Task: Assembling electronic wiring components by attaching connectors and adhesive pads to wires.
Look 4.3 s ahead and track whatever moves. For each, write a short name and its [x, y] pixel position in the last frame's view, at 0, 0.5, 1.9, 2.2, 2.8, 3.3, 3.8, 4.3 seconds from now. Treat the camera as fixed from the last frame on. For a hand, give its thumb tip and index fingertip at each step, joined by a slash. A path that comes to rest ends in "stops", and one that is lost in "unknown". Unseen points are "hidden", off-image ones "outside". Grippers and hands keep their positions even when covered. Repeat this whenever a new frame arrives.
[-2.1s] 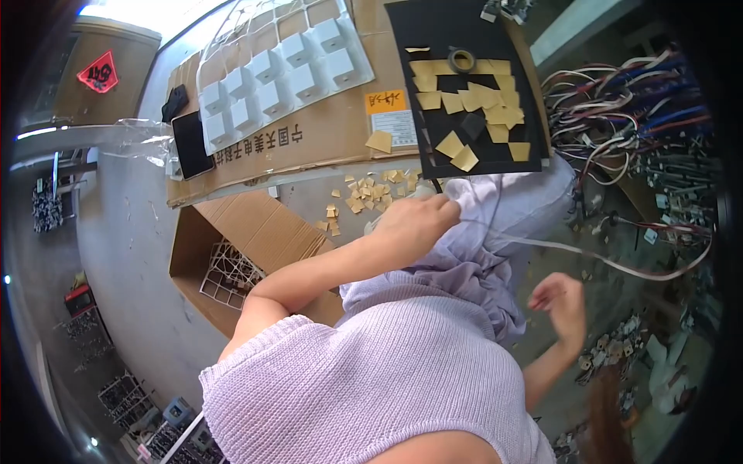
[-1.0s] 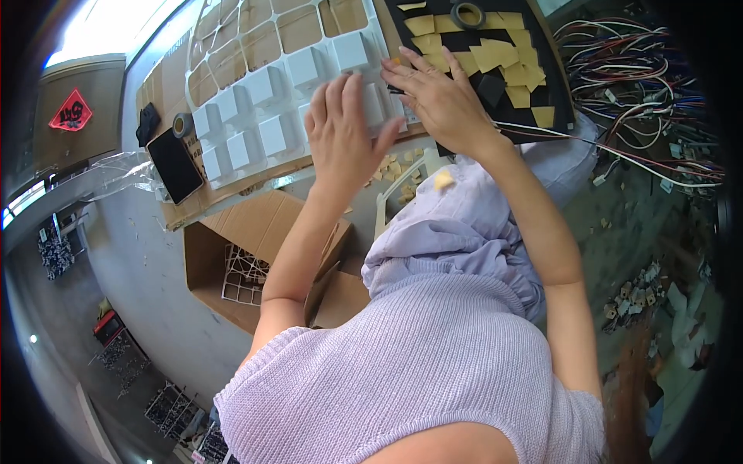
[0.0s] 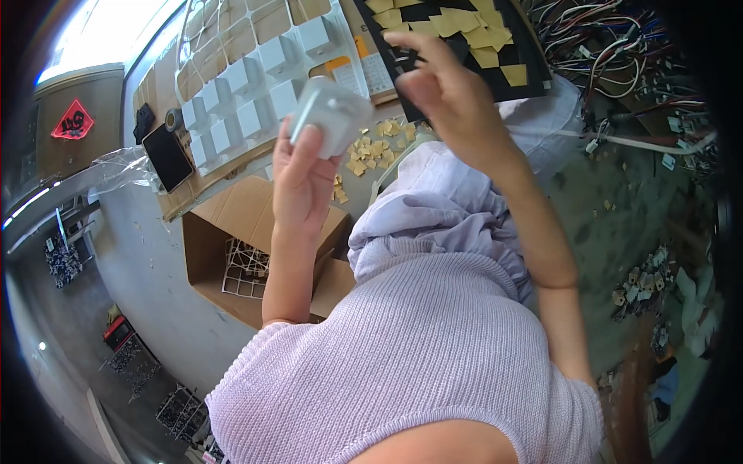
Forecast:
white plastic cover with yellow adhesive rim: [329, 116] [441, 128] [450, 193] [487, 183] [565, 193] [544, 205] [548, 211] [573, 200]
red and white wire with black connectors: [580, 136] [615, 190] [603, 193] [585, 185] [533, 191] [537, 203] [534, 193] [534, 189]
left hand: [308, 128]/[310, 110] [421, 131]/[428, 108] [448, 158]/[473, 167] [481, 193]/[488, 184] [498, 177]/[495, 182] [509, 173]/[522, 173] [514, 185]/[526, 170] [513, 178]/[524, 171]
right hand: [401, 80]/[393, 60] [500, 136]/[497, 117] [494, 184]/[506, 173] [466, 209]/[481, 138] [566, 230]/[599, 163] [545, 187]/[546, 186] [539, 178]/[540, 177] [538, 194]/[543, 193]

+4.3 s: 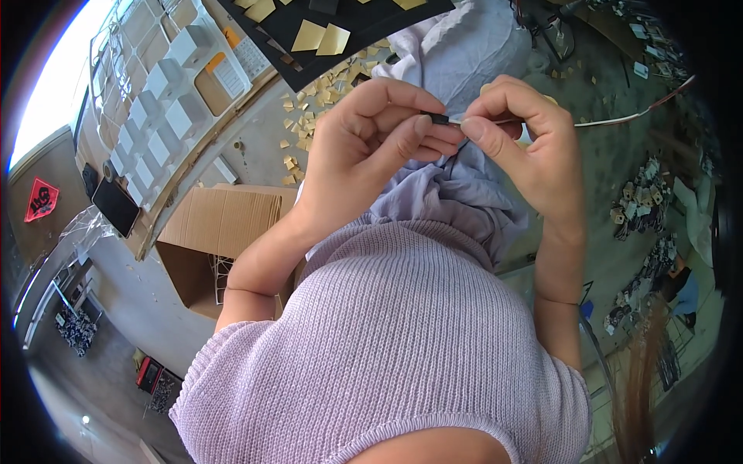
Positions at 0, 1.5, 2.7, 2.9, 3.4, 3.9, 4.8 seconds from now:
white plastic cover with yellow adhesive rim: [518, 123] [509, 119] [513, 151] [534, 137] [547, 116] [475, 104] [440, 54]
red and white wire with black connectors: [460, 122] [467, 134] [461, 124] [469, 123] [457, 147] [442, 96] [559, 40]
black foam adhesive pad: [324, 5] [324, 5] [324, 5] [324, 5] [324, 5] [324, 5] [372, 26]
left hand: [422, 116]/[439, 102] [428, 135]/[441, 112] [414, 114]/[480, 108] [400, 115]/[480, 118] [412, 193]/[474, 117] [413, 103]/[410, 92] [389, 48]/[381, 38]
right hand: [469, 126]/[476, 124] [480, 139]/[483, 136] [497, 127]/[499, 118] [516, 130]/[520, 116] [505, 132]/[512, 124] [416, 38]/[422, 26] [368, 12]/[371, 7]

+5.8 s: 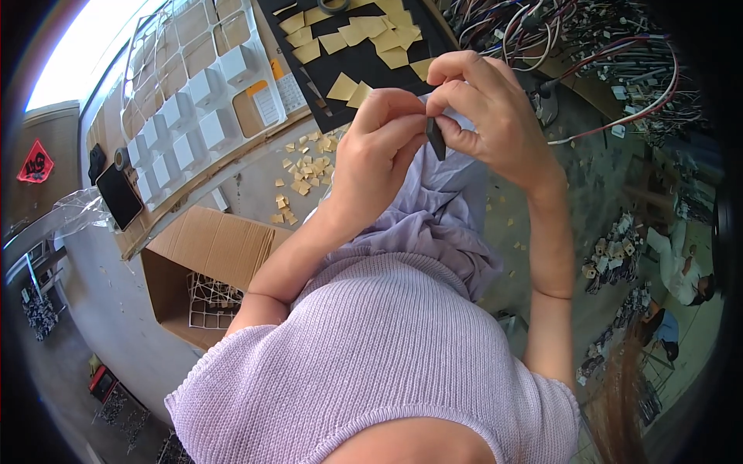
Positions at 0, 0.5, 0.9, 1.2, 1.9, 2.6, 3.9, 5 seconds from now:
white plastic cover with yellow adhesive rim: [479, 152] [486, 153] [492, 154] [473, 124] [474, 120] hidden [401, 195] [402, 281]
red and white wire with black connectors: [562, 142] [554, 147] [445, 155] [425, 139] [417, 147] [400, 135] [394, 205] [421, 259]
black foam adhesive pad: [435, 137] [436, 142] [488, 70] [481, 153] [431, 148] [418, 133] hidden [412, 263]
left hand: [421, 137]/[425, 127] [424, 149]/[427, 137] [418, 156]/[416, 148] [395, 147]/[399, 149] [411, 153]/[415, 152] [397, 138]/[391, 124] [399, 202]/[428, 173] [412, 299]/[428, 275]
right hand: [445, 113]/[448, 107] [447, 122]/[450, 114] [494, 67]/[498, 55] [498, 142]/[501, 118] [443, 150]/[452, 140] [434, 142]/[447, 126] [407, 196]/[417, 155] [441, 260]/[449, 252]

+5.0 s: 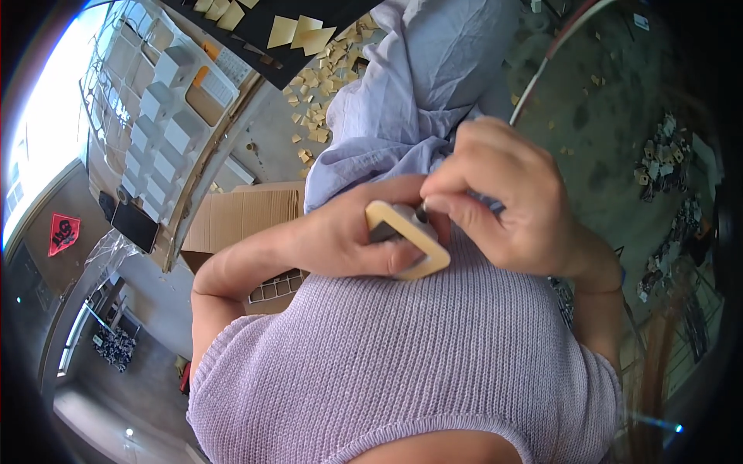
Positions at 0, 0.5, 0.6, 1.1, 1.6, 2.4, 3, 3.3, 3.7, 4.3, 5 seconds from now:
white plastic cover with yellow adhesive rim: [407, 240] [395, 239] [399, 223] [340, 37] [353, 44] [347, 97] hidden hidden hidden hidden hidden
red and white wire with black connectors: [424, 210] [426, 202] [407, 185] [357, 75] [368, 72] [389, 74] hidden hidden hidden hidden hidden
black foam adhesive pad: [418, 213] [414, 213] [410, 188] outside outside hidden hidden hidden hidden hidden hidden
long wire harness with black grommet: hidden hidden hidden hidden hidden hidden [432, 210] [281, 178] [251, 254] [112, 125] [112, 125]
left hand: [419, 263]/[442, 223] [413, 253]/[434, 221] [411, 226]/[431, 191] [330, 11]/outside [353, 25]/[355, 9] [354, 114]/[370, 73] outside [150, 277]/[191, 269] [126, 269]/[105, 292] [636, 105]/[648, 89] [368, 136]/[312, 118]
right hand: [449, 208]/[455, 198] [440, 186]/[445, 187] [421, 148]/[425, 140] [374, 97]/[371, 89] [382, 106]/[375, 92] [444, 106]/[414, 66] [378, 322]/[378, 314] outside unknown

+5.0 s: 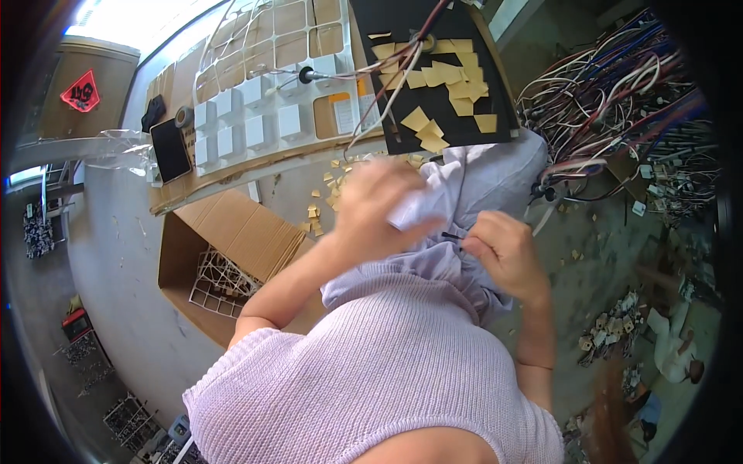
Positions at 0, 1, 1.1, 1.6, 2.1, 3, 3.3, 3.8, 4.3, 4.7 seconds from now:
long wire harness with black grommet: [306, 75] [365, 149] [364, 146] [368, 146] [383, 157] [360, 142] [368, 138] [366, 144] [373, 155] [417, 163]
red and white wire with black connectors: [455, 238] [552, 216] [605, 218] [641, 178] [670, 135] [683, 156] hidden hidden [670, 100] [608, 98]
left hand: [442, 220]/[428, 188] [374, 191]/[374, 192] [376, 190]/[375, 191] [381, 187]/[381, 192] [384, 188]/[384, 195] [380, 179]/[382, 184] [384, 176]/[385, 182] [385, 175]/[388, 180] [392, 184]/[392, 184] [407, 204]/[407, 172]
right hand: [461, 246]/[472, 235] [510, 267]/[517, 230] [593, 265]/[615, 207] unknown

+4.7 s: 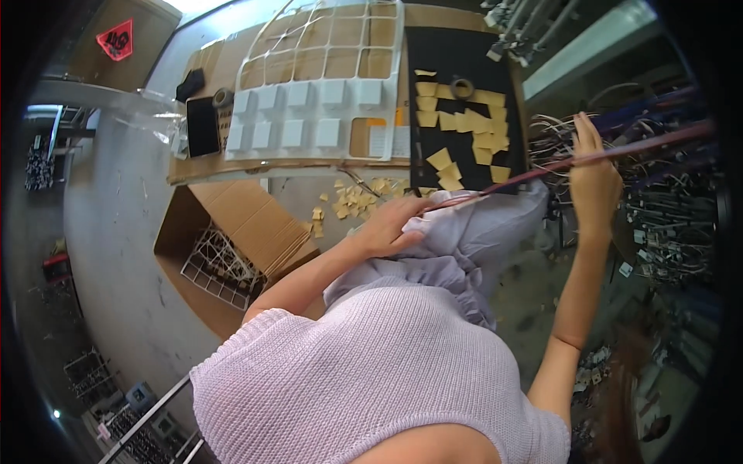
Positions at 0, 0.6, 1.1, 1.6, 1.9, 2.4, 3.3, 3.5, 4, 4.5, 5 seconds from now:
white plastic cover with yellow adhesive rim: [370, 93] [399, 99] [476, 146] [550, 210] [584, 247] [490, 302] [577, 250] [577, 258] [572, 261] [529, 261] [519, 287]
long wire harness with black grommet: [447, 203] [512, 188] stops
red and white wire with black connectors: [620, 180] [549, 169] [504, 165] [561, 215] [595, 253] [552, 282] [587, 276] [579, 273] [570, 279] [584, 307] [570, 287]
left hand: [424, 233]/[429, 203] [362, 112]/[356, 82] [364, 95]/[358, 68] [349, 89]/[347, 64] [462, 232]/[480, 212] [482, 286]/[498, 268] [561, 245]/[567, 222] [563, 250]/[568, 228] [554, 268]/[564, 234] [527, 241]/[536, 233] [503, 263]/[508, 272]
right hand: [587, 147]/[587, 125] [394, 143]/[403, 117] [358, 114]/[379, 89] [501, 136]/[490, 141] [571, 242]/[576, 229] [465, 315]/[495, 275] [584, 285]/[596, 274] [581, 284]/[587, 277] [570, 289]/[576, 282] [551, 299]/[555, 295] [529, 291]/[545, 280]

